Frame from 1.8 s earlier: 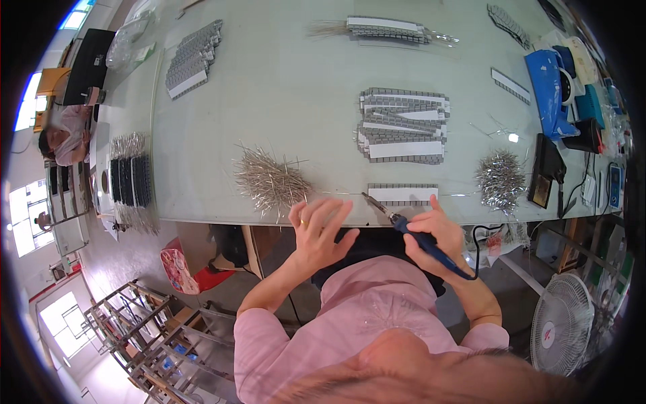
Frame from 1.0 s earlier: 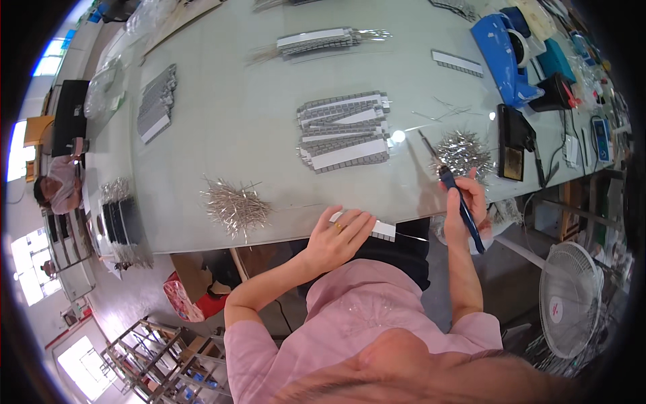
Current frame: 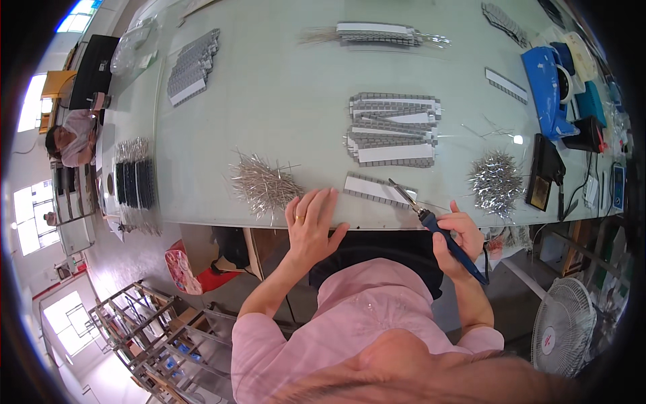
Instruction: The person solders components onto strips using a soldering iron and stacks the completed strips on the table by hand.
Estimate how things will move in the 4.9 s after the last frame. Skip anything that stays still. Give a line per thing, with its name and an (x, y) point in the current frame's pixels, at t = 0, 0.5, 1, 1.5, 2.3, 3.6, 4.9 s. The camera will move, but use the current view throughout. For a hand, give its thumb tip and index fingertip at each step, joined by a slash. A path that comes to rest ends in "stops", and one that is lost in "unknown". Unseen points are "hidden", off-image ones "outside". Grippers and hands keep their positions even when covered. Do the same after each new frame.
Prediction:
blue soldering iron: (434, 226) (445, 216) (439, 213) (455, 207) (487, 194) (482, 198) (477, 196)
solar cell strip: (380, 191) (388, 197) (402, 199) (404, 198) (263, 96) (258, 89) (253, 86)
left hand: (345, 222)/(334, 192) (349, 234)/(346, 208) (345, 230)/(339, 205) (396, 228)/(392, 195) (256, 99)/(260, 99) (347, 208)/(345, 206) (271, 117)/(250, 99)
right hand: (434, 235)/(441, 225) (435, 228)/(446, 219) (426, 220)/(434, 216) (439, 221)/(456, 213) (480, 202)/(499, 194) (474, 206)/(492, 195) (470, 204)/(487, 193)

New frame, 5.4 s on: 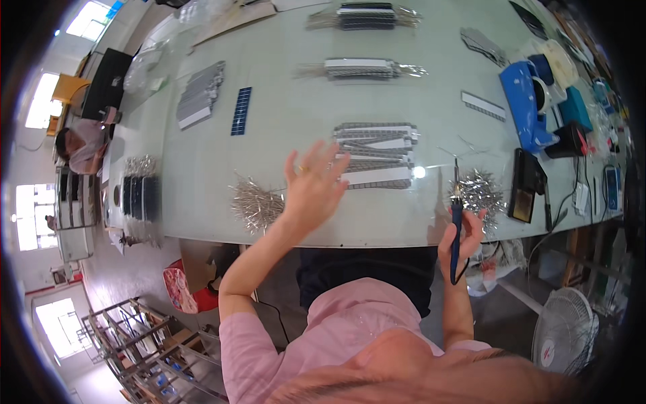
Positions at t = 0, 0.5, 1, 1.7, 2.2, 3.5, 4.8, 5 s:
blue soldering iron: (457, 215) (452, 219) (430, 224) (450, 250) (441, 258) (403, 246) (376, 246) (369, 249)
solar cell strip: (376, 177) (380, 179) (371, 218) (380, 213) hidden (375, 213) stops
left hand: (342, 178)/(341, 149) (371, 195)/(382, 174) (369, 248)/(379, 223) (376, 248)/(385, 219) unknown
right hand: (450, 223)/(466, 213) (443, 227)/(456, 219) (419, 231)/(435, 223) (449, 254)/(457, 247) (440, 263)/(444, 257) (404, 253)/(410, 243) (379, 251)/(380, 243) (372, 254)/(372, 250)

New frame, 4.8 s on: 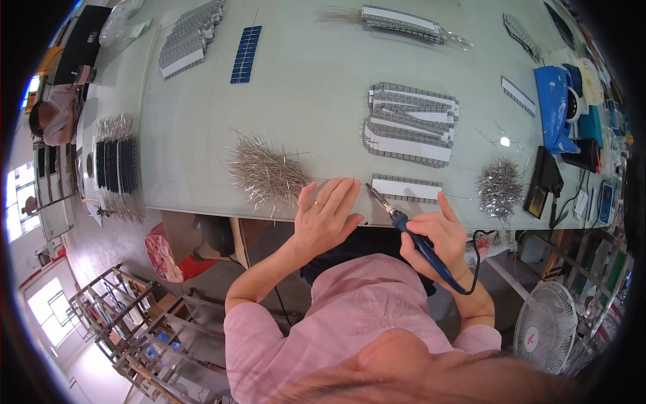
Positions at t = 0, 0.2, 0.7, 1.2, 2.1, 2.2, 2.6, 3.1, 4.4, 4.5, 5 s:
blue soldering iron: (407, 228) (400, 232) (416, 222) (469, 215) (485, 193) (484, 193) (485, 196) (485, 200) (462, 240) stops
solar cell strip: (407, 190) (407, 190) (407, 190) (406, 189) (395, 15) (395, 17) stops
solar cell strip: (410, 149) (410, 149) (410, 149) (410, 149) (410, 149) (410, 149) (410, 149) (409, 166) (401, 186) stops
left hand: (355, 214)/(355, 183) (354, 215)/(354, 184) (370, 245)/(373, 233) (404, 228)/(411, 189) (391, 17)/(396, 8) (390, 20)/(396, 10) (400, 143)/(418, 121) (395, 177)/(411, 159) unknown
right hand: (408, 234)/(413, 226) (402, 237)/(405, 234) (417, 227)/(423, 222) (470, 219)/(476, 215) (486, 197)/(490, 194) (486, 197)/(490, 195) (487, 199)/(490, 198) (474, 203)/(491, 202) (460, 245)/(469, 240) stops

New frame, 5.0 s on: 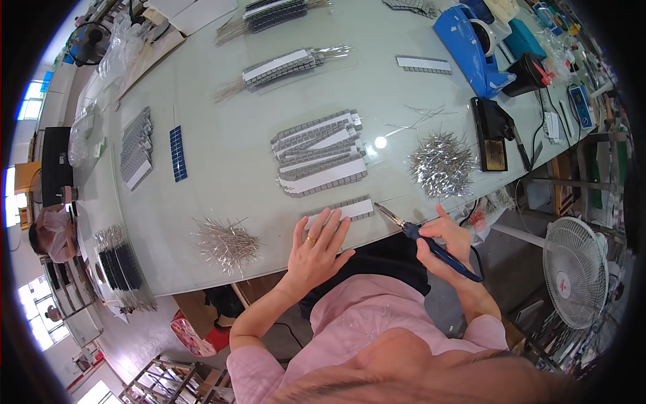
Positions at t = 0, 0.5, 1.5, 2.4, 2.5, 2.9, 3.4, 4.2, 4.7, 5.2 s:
blue soldering iron: (419, 235) (430, 234) (367, 241) (348, 245) (347, 245) (349, 242) (417, 205) (432, 180) stops
solar cell strip: (340, 213) (336, 215) (336, 215) (336, 215) (336, 215) (336, 215) (339, 221) (342, 214) (274, 68) (271, 67)
left hand: (348, 251)/(346, 221) (305, 239)/(286, 214) (309, 249)/(291, 227) (309, 249)/(296, 226) (309, 249)/(295, 226) (321, 262)/(317, 250) (356, 248)/(349, 216) (335, 217)/(351, 200) (278, 84)/(283, 66) (324, 194)/(327, 173)
right hand: (419, 241)/(423, 234) (430, 244)/(433, 236) (371, 248)/(372, 239) (350, 248)/(353, 245) (348, 248)/(351, 245) (353, 244)/(354, 242) (421, 208)/(425, 205) (438, 184)/(439, 180) (428, 184)/(431, 182) (430, 184)/(436, 176)

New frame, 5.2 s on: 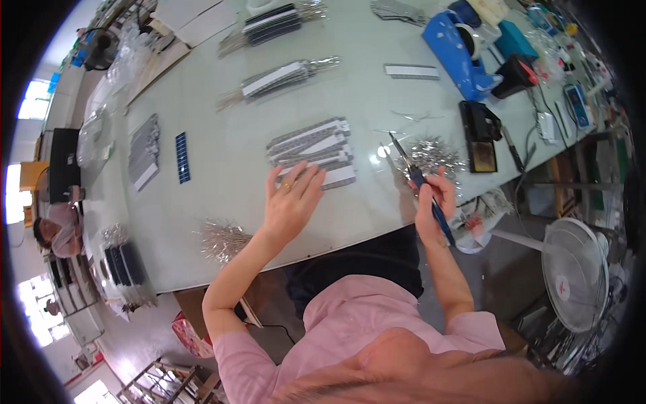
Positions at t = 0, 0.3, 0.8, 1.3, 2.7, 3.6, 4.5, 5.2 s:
blue soldering iron: (421, 184) (418, 186) (381, 213) (417, 230) (400, 245) (379, 237) (355, 246) (334, 257)
solar cell strip: (323, 179) (329, 220) (329, 219) hidden (338, 214) (331, 217) stops
left hand: (319, 195)/(321, 175) (327, 236)/(329, 214) (340, 247)/(337, 220) unknown
right hand: (421, 187)/(427, 179) (410, 194)/(426, 181) (373, 222)/(387, 207) (420, 232)/(424, 226) (403, 248)/(405, 244) (383, 239)/(384, 232) (357, 248)/(357, 243) (339, 261)/(337, 259)

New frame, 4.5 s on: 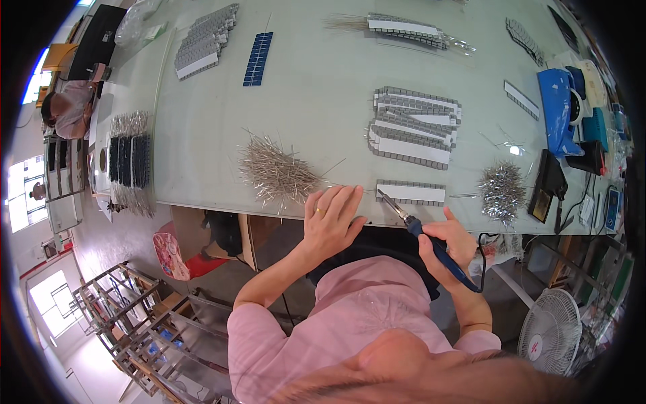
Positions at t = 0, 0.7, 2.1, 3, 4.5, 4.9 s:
blue soldering iron: (422, 232) (401, 236) (484, 206) (492, 197) stops
solar cell strip: (411, 193) (411, 193) (408, 220) (413, 32) stops
solar cell strip: (412, 151) (412, 151) (412, 151) (412, 151) (409, 190) (417, 189)
solar cell strip: hidden hidden hidden hidden (407, 180) (409, 151)
left hand: (360, 217)/(359, 189) (359, 219)/(360, 191) (393, 226)/(406, 215) (403, 49)/(411, 35) (386, 190)/(413, 179) (397, 163)/(424, 148)
right hand: (422, 234)/(428, 230) (403, 241)/(406, 239) (489, 211)/(496, 203) (492, 204)/(501, 200) stops

